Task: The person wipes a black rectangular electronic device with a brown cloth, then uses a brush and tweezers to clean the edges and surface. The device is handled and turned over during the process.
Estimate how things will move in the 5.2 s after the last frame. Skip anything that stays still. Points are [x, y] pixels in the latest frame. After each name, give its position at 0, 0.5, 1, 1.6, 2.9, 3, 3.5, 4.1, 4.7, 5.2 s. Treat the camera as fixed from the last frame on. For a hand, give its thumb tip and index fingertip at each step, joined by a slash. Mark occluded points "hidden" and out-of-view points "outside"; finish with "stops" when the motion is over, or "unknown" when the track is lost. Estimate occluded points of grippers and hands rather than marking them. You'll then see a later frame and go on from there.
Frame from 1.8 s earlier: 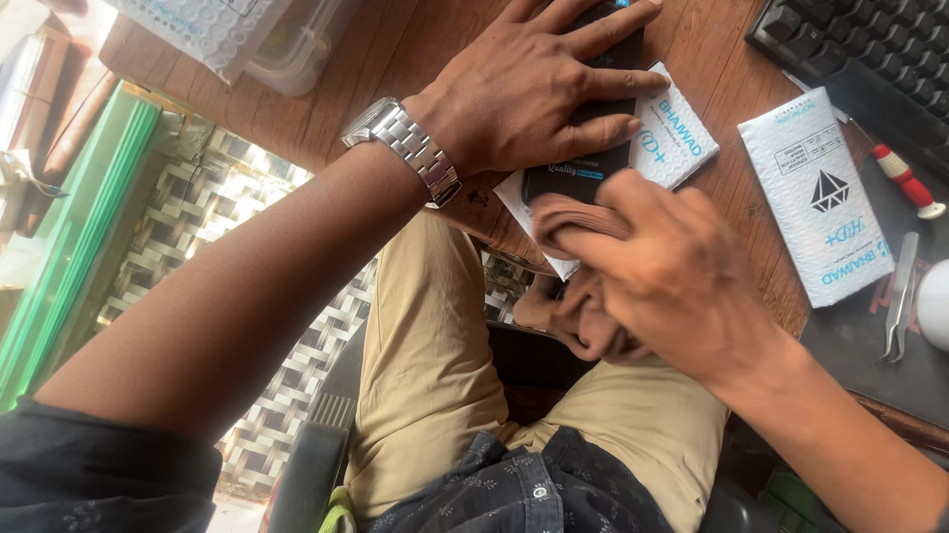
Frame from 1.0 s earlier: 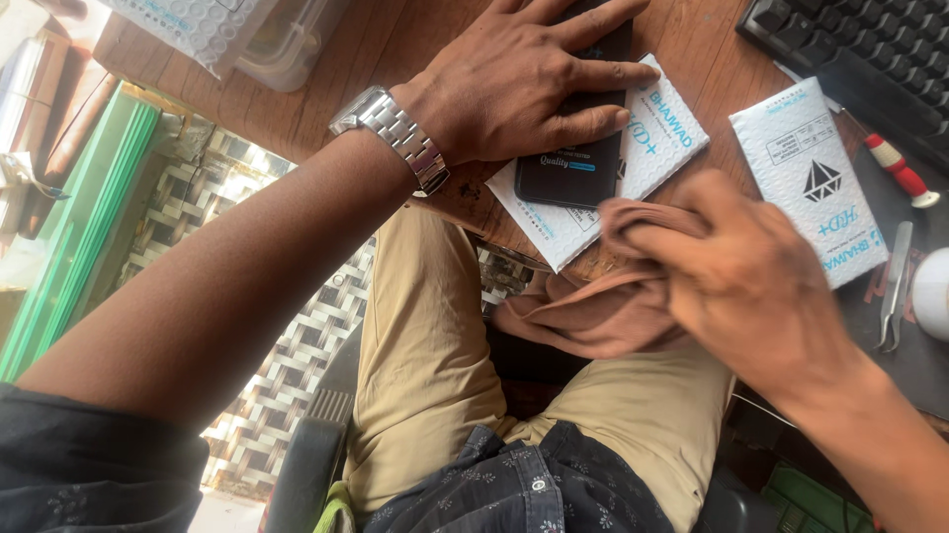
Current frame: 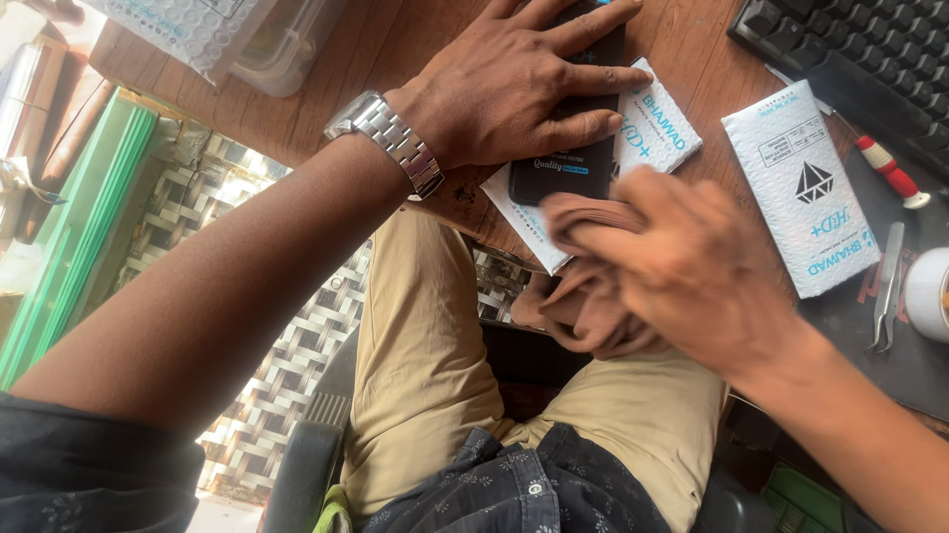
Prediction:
brown cloth: [584, 284] [593, 287] [591, 289] [593, 287] [572, 282] [559, 281] [601, 288] [555, 281] [614, 307] [587, 299]
right hand: [605, 251]/[584, 238] [616, 247]/[602, 239] [623, 266]/[609, 250] [614, 254]/[600, 239] [617, 228]/[578, 234] [594, 226]/[560, 230] [645, 254]/[622, 242] [582, 228]/[545, 230] [654, 272]/[631, 248] [632, 275]/[611, 234]

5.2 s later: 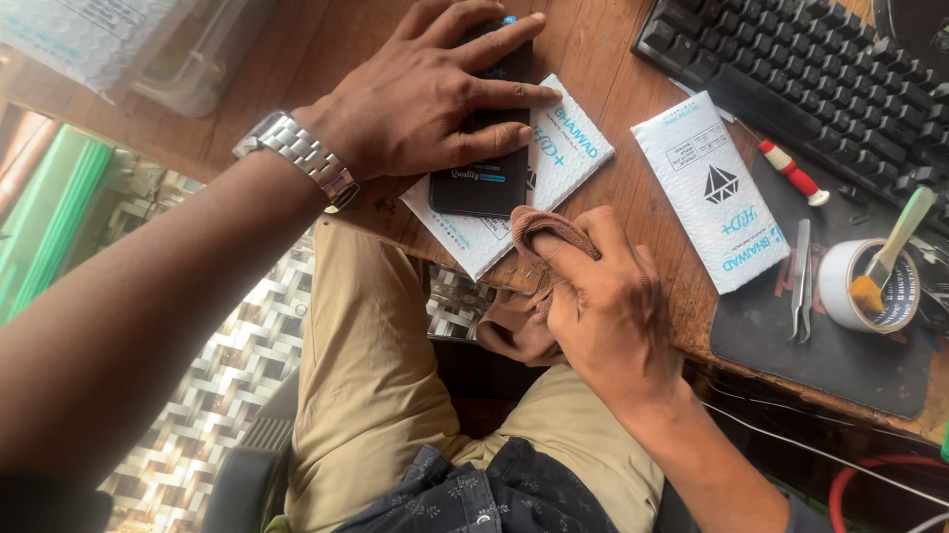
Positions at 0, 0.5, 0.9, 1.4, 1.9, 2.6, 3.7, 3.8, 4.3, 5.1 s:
black smartphone with printed screen protector: [483, 120] [487, 117] [490, 119] [481, 116] [485, 122] [476, 119] [482, 117] [480, 120] [469, 115] [467, 140]
brown cloth: [526, 303] [524, 302] [533, 311] [524, 306] [525, 302] [519, 313] [520, 315] [515, 316] [504, 321] [577, 341]
left hand: [525, 140]/[547, 99] [529, 136]/[546, 89] [529, 135]/[548, 94] [530, 130]/[549, 91] [523, 137]/[549, 98] [525, 134]/[550, 96] [521, 132]/[548, 93] [527, 140]/[553, 98] [519, 133]/[539, 94] [485, 118]/[454, 75]
right hand: [568, 276]/[542, 238] [547, 263]/[534, 236] [560, 216]/[556, 208] [547, 206]/[548, 192] [544, 231]/[533, 209] [540, 211]/[539, 185] [537, 249]/[534, 224] [547, 248]/[538, 224] [522, 249]/[512, 229] [606, 254]/[605, 225]

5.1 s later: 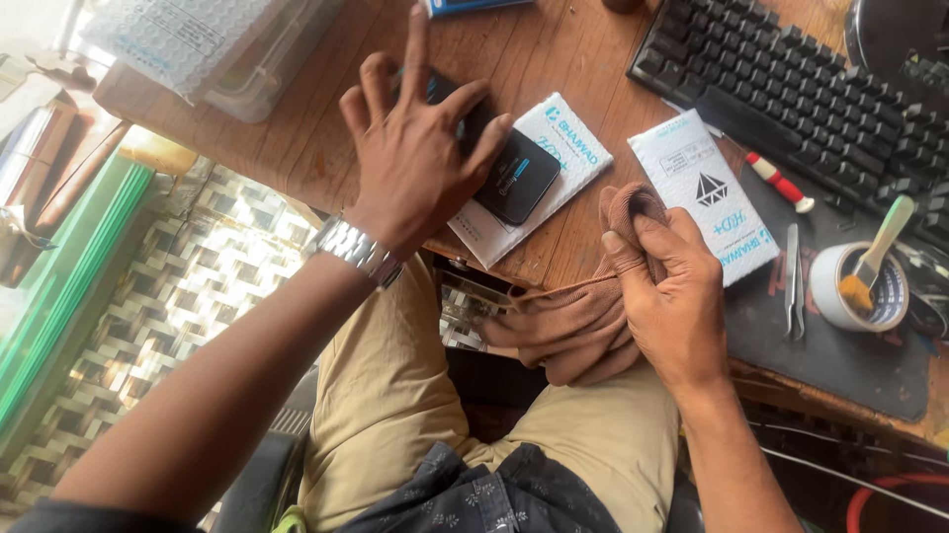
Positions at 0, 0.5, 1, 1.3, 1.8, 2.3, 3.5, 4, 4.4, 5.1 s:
black smartphone with printed screen protector: [486, 148] [450, 159] [455, 152] [452, 151] [454, 149] [458, 146] [462, 144] [460, 143] [458, 147] [470, 133]
brown cloth: [581, 318] [571, 314] [566, 297] [549, 286] [541, 296] [553, 292] [540, 271] [543, 281] [570, 275] [546, 261]
white screen protector packet with blue lettering: [531, 184] [524, 178] [524, 178] [524, 178] [524, 178] [524, 178] [524, 178] [524, 178] [524, 178] [524, 145]
left hand: [503, 127]/[477, 94] [475, 219]/[481, 96] [487, 216]/[485, 108] [483, 219]/[482, 108] [489, 212]/[480, 108] [488, 207]/[485, 107] [489, 204]/[489, 104] [490, 203]/[488, 103] [491, 204]/[487, 102] [464, 229]/[474, 80]
right hand: [607, 240]/[605, 215] [564, 192]/[551, 167] [562, 183]/[543, 157] [551, 222]/[537, 198] [558, 204]/[548, 185] [560, 189]/[544, 166] [583, 224]/[555, 190] [565, 173]/[552, 158] [598, 195]/[581, 180] [568, 175]/[573, 157]

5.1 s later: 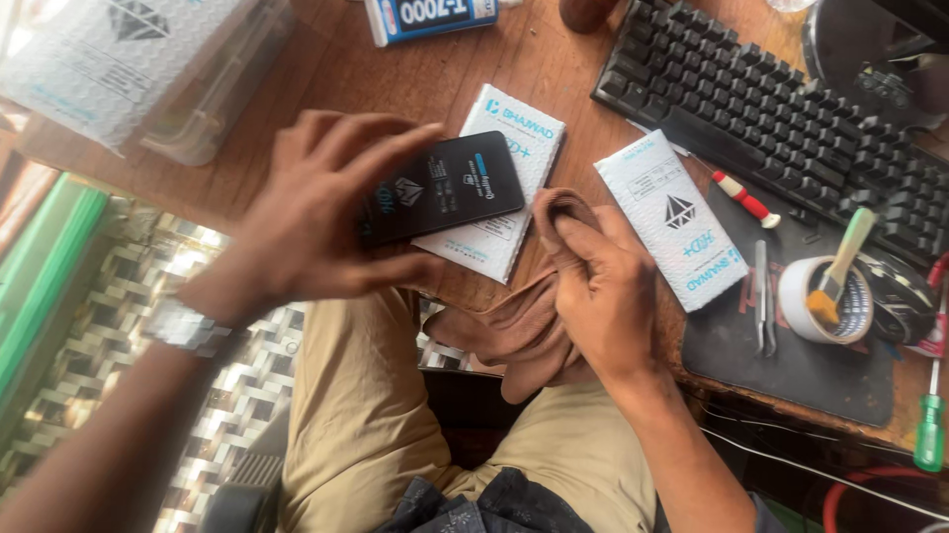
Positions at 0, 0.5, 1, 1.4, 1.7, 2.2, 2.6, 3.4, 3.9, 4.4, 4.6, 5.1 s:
black smartphone with printed screen protector: [436, 188] [421, 194] [423, 195] [419, 193] [414, 190] [411, 192] [407, 197] [404, 194] [405, 197] [413, 191] stops
brown cloth: [522, 318] [502, 328] [461, 332] [421, 280] [453, 332] [432, 332] [471, 341] [434, 332] [446, 335] [443, 334] [438, 327] [465, 336]
left hand: [434, 288]/[438, 133] [390, 279]/[399, 184] [395, 277]/[398, 184] [392, 275]/[393, 180] [392, 270]/[390, 179] [393, 278]/[388, 180] [389, 273]/[385, 180] [388, 280]/[385, 180] [388, 280]/[383, 184] [389, 272]/[387, 178] [390, 280]/[392, 181] [396, 279]/[391, 183]
right hand: [541, 229]/[545, 208] [539, 258]/[517, 236] [517, 266]/[492, 257] [442, 287]/[434, 272] [502, 257]/[488, 248] [466, 259]/[460, 251] [537, 254]/[516, 236] [496, 268]/[459, 253] [504, 272]/[482, 256] [492, 255]/[467, 253] [462, 271]/[446, 269] [508, 255]/[490, 248]

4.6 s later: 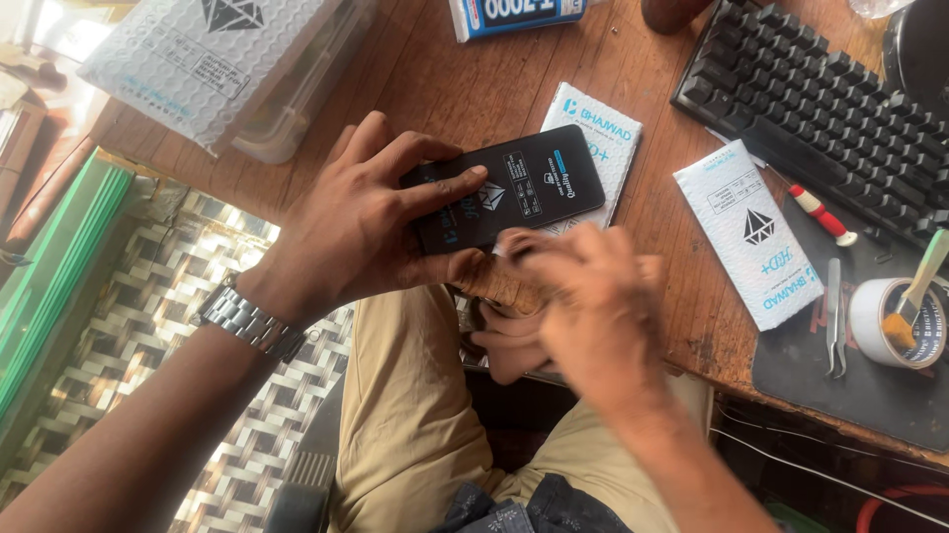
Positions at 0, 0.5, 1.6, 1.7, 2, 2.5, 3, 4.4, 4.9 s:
brown cloth: [513, 326] [536, 335] [488, 276] [504, 315] [530, 332] [544, 335] [534, 335] [521, 322] [509, 301]
right hand: [539, 270]/[523, 268] [584, 257]/[566, 249] [495, 281]/[493, 264] [546, 273]/[520, 258] [575, 261]/[552, 241] [619, 244]/[600, 228] [587, 254]/[574, 243] [559, 274]/[533, 261] [551, 275]/[516, 266]

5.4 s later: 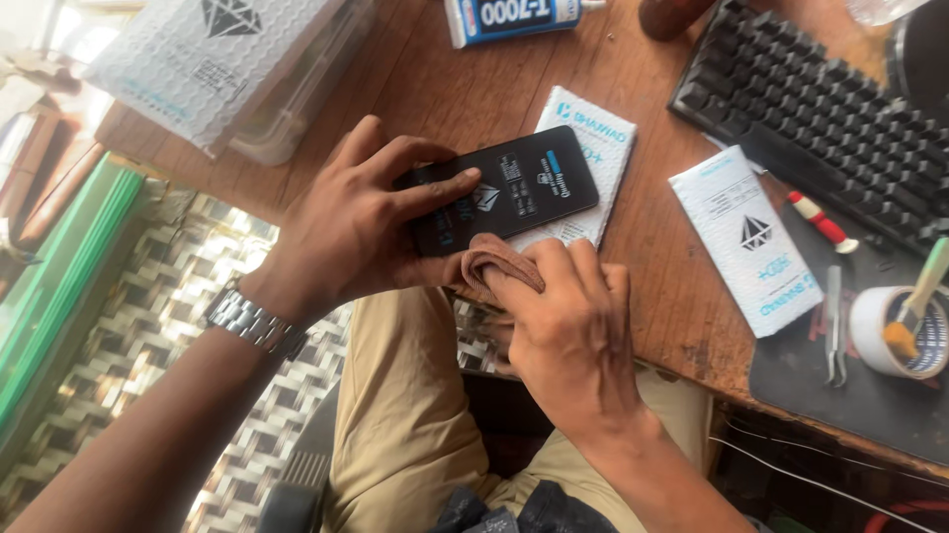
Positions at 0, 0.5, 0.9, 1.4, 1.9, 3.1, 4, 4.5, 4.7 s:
black smartphone with printed screen protector: [500, 192] [501, 189] [495, 196] [503, 195] [482, 198] [469, 199] [478, 196] [505, 188] [539, 201]
brown cloth: [495, 275] [499, 305] [543, 340] [576, 351] [429, 235] [509, 309] [586, 308] [650, 363] [654, 385]
left hand: [467, 279]/[471, 178] [473, 278]/[472, 179] [464, 276]/[473, 181] [470, 275]/[476, 175] [440, 279]/[358, 101] [455, 286]/[367, 95] [455, 281]/[367, 98] [472, 246]/[365, 77] [511, 249]/[404, 85]
right hand: [523, 295]/[496, 273] [543, 276]/[516, 258] [619, 254]/[599, 220] [669, 238]/[669, 207] [430, 262]/[432, 241] [528, 191]/[530, 177] [665, 188]/[649, 178] [824, 307]/[745, 248] [743, 341]/[733, 266]

